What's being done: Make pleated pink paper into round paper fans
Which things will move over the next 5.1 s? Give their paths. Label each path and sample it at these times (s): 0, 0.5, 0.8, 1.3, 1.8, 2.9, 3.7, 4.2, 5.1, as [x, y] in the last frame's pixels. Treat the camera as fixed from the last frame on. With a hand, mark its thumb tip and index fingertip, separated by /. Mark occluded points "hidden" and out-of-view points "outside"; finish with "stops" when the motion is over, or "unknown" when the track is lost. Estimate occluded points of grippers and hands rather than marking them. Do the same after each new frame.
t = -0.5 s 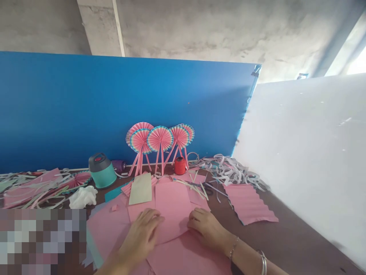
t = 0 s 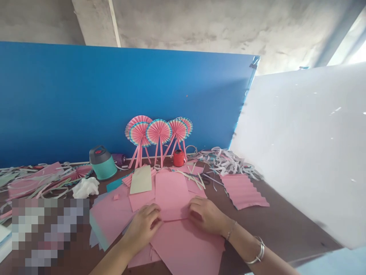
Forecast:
left hand: [160, 219]/[163, 224] [159, 215]/[160, 221] [158, 214]/[159, 219] [157, 214]/[158, 219] [161, 218]/[160, 215] [154, 221]/[174, 216] [157, 220]/[173, 217] [153, 218]/[168, 219] [151, 216]/[162, 217]
right hand: [191, 216]/[191, 218] [192, 210]/[192, 215] [193, 211]/[193, 214] [193, 210]/[194, 214] [193, 211]/[194, 214] [192, 210]/[193, 213] [191, 215]/[184, 219] [188, 208]/[188, 208] [195, 207]/[186, 207]

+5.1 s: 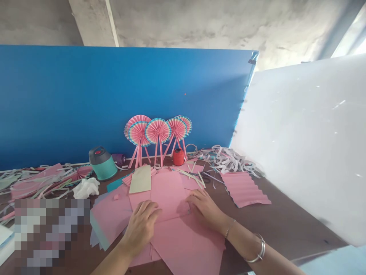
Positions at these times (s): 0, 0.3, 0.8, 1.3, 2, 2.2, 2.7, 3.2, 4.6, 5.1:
pink paper sheet with striped edges: [169, 196] [168, 195] [167, 196] [167, 196] [171, 182] [166, 177] [169, 176] [169, 147] [171, 188] [171, 187]
left hand: [151, 216]/[162, 216] [165, 233]/[173, 229] [167, 234]/[175, 221] [161, 230]/[168, 230] [151, 200]/[151, 202] [166, 194]/[164, 197] [147, 170]/[147, 174] [163, 167]/[166, 171] [159, 206]/[155, 211] [156, 203]/[154, 208]
right hand: [195, 205]/[186, 205] [186, 230]/[175, 227] [184, 230]/[179, 226] [187, 226]/[184, 227] [189, 200]/[186, 203] [181, 199]/[178, 202] [179, 210]/[184, 195] [206, 171]/[203, 165] [186, 200]/[192, 206] [189, 200]/[194, 202]

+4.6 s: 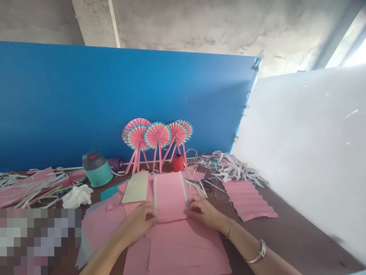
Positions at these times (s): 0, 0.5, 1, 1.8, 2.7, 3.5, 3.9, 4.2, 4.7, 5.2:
pink paper sheet with striped edges: [170, 197] [170, 196] [170, 196] [169, 195] [171, 195] [171, 196] [177, 185] [166, 190] [165, 191] [167, 189]
left hand: [156, 218]/[152, 224] [154, 214]/[151, 220] [153, 216]/[152, 220] [160, 227]/[171, 221] [163, 229]/[169, 226] [153, 231]/[161, 230] [159, 209]/[163, 210] [166, 205]/[166, 214] [148, 202]/[155, 195] [160, 212]/[169, 204]
right hand: [186, 212]/[192, 218] [190, 211]/[195, 214] [190, 211]/[195, 214] [190, 216]/[184, 220] [186, 221]/[183, 223] [187, 220]/[185, 225] [190, 207]/[183, 210] [176, 218]/[170, 220] [181, 211]/[177, 207] [184, 203]/[181, 200]

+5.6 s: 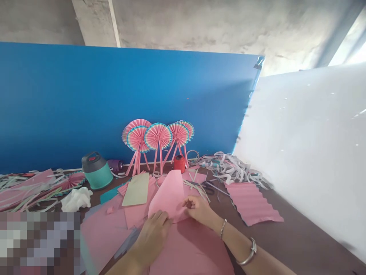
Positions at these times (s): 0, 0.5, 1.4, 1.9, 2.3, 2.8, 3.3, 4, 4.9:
pink paper sheet with striped edges: [169, 197] [172, 200] [169, 190] [169, 192] [170, 196] [169, 196] [176, 193] [175, 185] [169, 193]
left hand: [165, 225]/[172, 226] [164, 229]/[175, 223] [157, 216]/[157, 213] [158, 213]/[155, 214] [158, 210]/[150, 215] [155, 206]/[152, 202] [167, 208]/[165, 208] [146, 199]/[143, 191] [160, 216]/[161, 222]
right hand: [187, 212]/[182, 208] [189, 222]/[183, 216] [191, 211]/[191, 208] [188, 213]/[192, 218] [190, 213]/[194, 220] [186, 207]/[192, 211] [182, 206]/[176, 199] [183, 209]/[178, 211] [189, 208]/[187, 211]

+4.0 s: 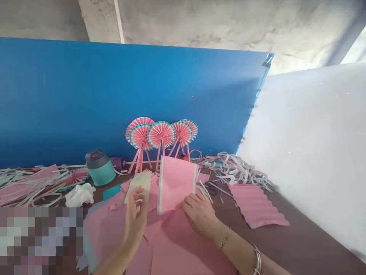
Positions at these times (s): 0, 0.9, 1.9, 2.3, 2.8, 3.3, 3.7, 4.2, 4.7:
pink paper sheet with striped edges: [177, 184] [171, 192] stops
left hand: [148, 197]/[145, 190] [162, 215]/[163, 221] [163, 213]/[156, 219] [163, 215]/[157, 220] [158, 216]/[173, 208] [168, 223]/[173, 223] [161, 231]/[170, 223] [162, 237]/[171, 221] [161, 238]/[168, 226]
right hand: [186, 209]/[180, 211] [192, 208]/[189, 211] [191, 205]/[189, 203] [192, 207]/[190, 206] [192, 208]/[185, 204] [185, 222]/[182, 220] [186, 225]/[180, 220] [187, 226]/[177, 216] [193, 222]/[187, 221]

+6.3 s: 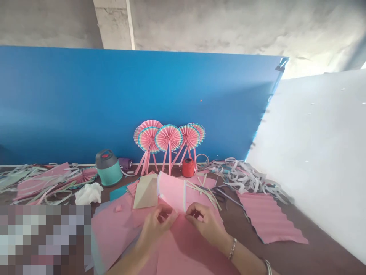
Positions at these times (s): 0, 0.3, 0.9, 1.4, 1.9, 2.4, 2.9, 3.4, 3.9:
pink paper sheet with striped edges: [172, 192] [170, 183] [177, 199] stops
left hand: [174, 212]/[171, 214] [165, 206]/[166, 209] [171, 219]/[176, 223] [162, 220]/[166, 225] [162, 217]/[164, 222] [162, 215]/[166, 218] [161, 216]/[166, 219] [160, 219]/[180, 212] [161, 221]/[171, 223]
right hand: [188, 215]/[187, 218] [189, 217]/[183, 217] [189, 217]/[189, 223] [196, 219]/[192, 220] [199, 216]/[194, 217] [199, 215]/[195, 217] [200, 217]/[195, 218] [198, 217]/[190, 214] [194, 224]/[193, 228]

